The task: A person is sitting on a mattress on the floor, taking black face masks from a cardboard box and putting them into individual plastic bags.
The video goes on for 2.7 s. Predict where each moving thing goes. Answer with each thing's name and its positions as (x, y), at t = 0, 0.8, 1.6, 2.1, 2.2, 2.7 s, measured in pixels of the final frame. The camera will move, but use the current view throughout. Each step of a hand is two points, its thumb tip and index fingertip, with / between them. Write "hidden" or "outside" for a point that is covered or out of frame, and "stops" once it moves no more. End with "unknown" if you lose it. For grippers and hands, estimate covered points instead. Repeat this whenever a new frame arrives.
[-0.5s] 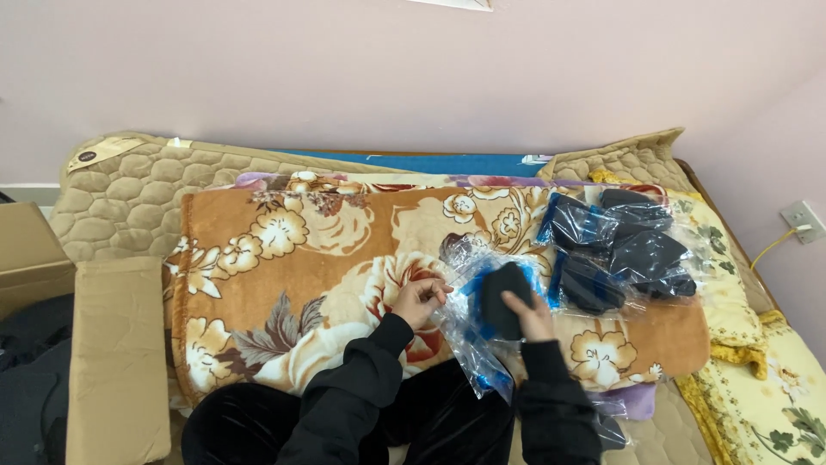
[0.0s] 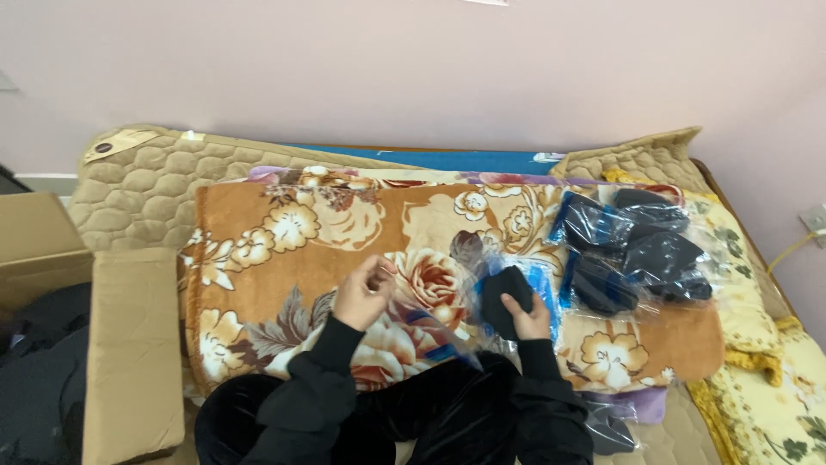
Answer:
stack of black face masks: (506, 301) (418, 333) (412, 329) (414, 342) stops
clear plastic bag with blue trim: (423, 331) (335, 343) (337, 328) (355, 327) (359, 324) (358, 318)
left hand: (385, 286)/(393, 275) (370, 293)/(374, 278) (367, 332)/(373, 330) (390, 355)/(390, 352) (395, 358)/(392, 357) (377, 336)/(395, 322)
right hand: (507, 296)/(522, 294) (408, 331)/(422, 307) (392, 321)/(407, 305) (402, 334)/(399, 315) (405, 329)/(401, 310) (409, 333)/(406, 302)

